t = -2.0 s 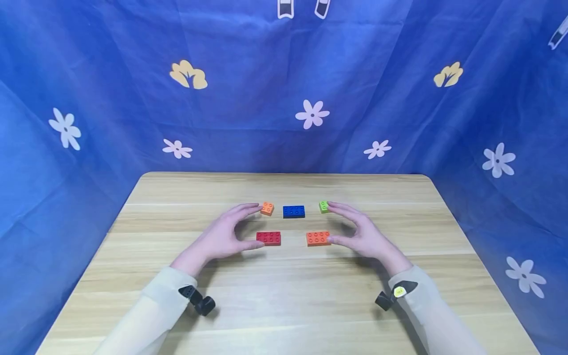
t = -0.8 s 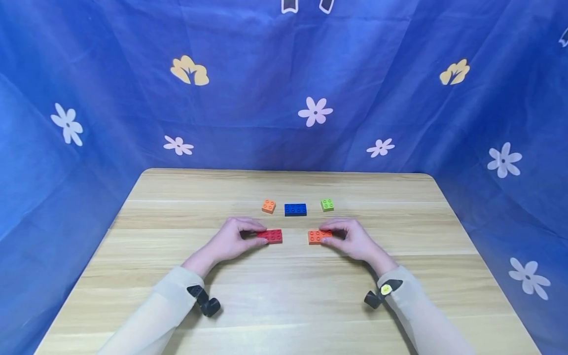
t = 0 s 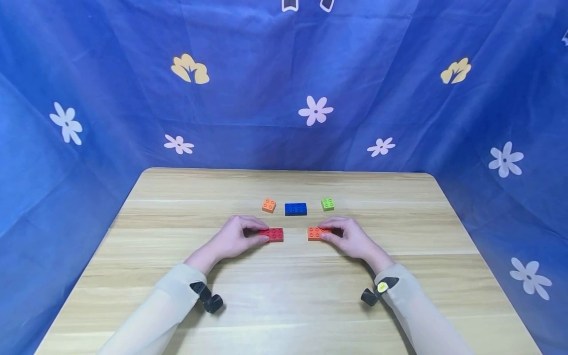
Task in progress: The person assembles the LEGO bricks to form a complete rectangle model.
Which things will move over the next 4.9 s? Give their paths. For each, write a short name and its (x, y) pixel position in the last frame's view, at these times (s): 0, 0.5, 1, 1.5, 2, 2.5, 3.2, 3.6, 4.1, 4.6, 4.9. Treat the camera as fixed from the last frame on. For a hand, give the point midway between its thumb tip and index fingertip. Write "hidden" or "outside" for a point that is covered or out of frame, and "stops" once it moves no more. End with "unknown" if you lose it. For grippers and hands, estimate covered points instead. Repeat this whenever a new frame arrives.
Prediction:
red rectangular LEGO brick: (272, 235) (275, 234) (278, 233) (282, 232) stops
orange rectangular LEGO brick: (319, 234) (316, 231) (313, 230) (310, 230) stops
left hand: (253, 235) (256, 234) (260, 233) (264, 233) stops
right hand: (304, 233) (301, 231) (298, 230) (295, 231) (293, 231) (292, 231) (293, 226) (293, 220) (289, 211) (285, 208) (283, 208)

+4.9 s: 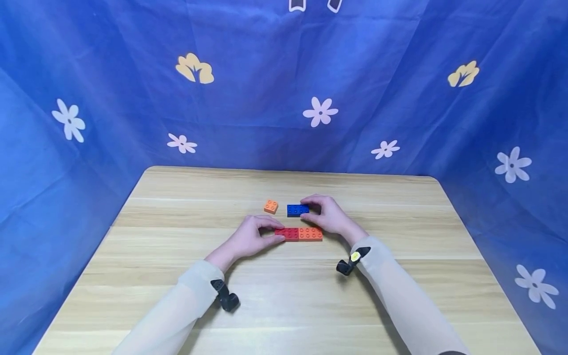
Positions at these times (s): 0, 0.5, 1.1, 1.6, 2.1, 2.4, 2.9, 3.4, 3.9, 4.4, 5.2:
blue rectangular LEGO brick: (298, 210) (298, 210) (298, 209) (299, 211) (299, 221) (299, 226) (298, 230) stops
right hand: (285, 209) (283, 210) (283, 209) (285, 212) (285, 221) (285, 227) (284, 231) stops

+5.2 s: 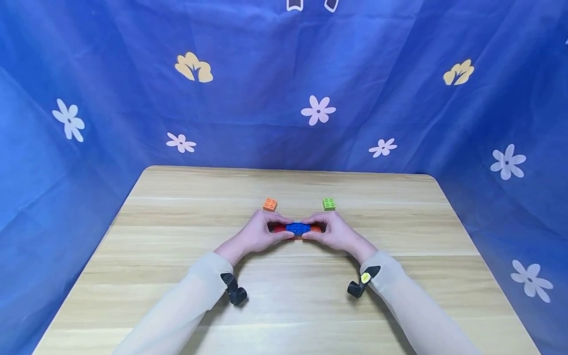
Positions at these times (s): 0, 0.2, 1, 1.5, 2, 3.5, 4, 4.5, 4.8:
small green square LEGO brick: (329, 204) (329, 204) (329, 204) (329, 204) (329, 204) (330, 203) (327, 213) (323, 223) (319, 228)
right hand: (286, 230) (286, 230) (290, 228) (303, 215) (316, 203) (311, 205) (309, 215) (304, 225) (300, 229)

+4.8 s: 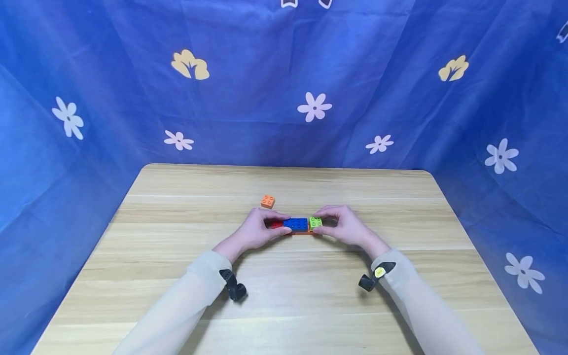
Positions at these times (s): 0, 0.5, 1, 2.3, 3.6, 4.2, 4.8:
left hand: (276, 225) (276, 225) (276, 225) (268, 212) (256, 199) (256, 200) (259, 211)

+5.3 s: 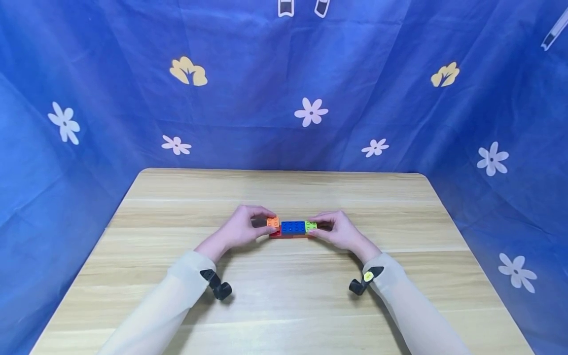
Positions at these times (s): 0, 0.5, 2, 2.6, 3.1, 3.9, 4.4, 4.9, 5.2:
red rectangular LEGO brick: (280, 236) (280, 236) (285, 236) (285, 236) (282, 235) (282, 230) (282, 229) (282, 226) (282, 224)
orange rectangular LEGO brick: (303, 236) (303, 236) (302, 236) (302, 237) (303, 236) (305, 230) (305, 229) (305, 227) (305, 224)
blue rectangular LEGO brick: (293, 228) (293, 228) (294, 228) (294, 228) (293, 226) (293, 220) stops

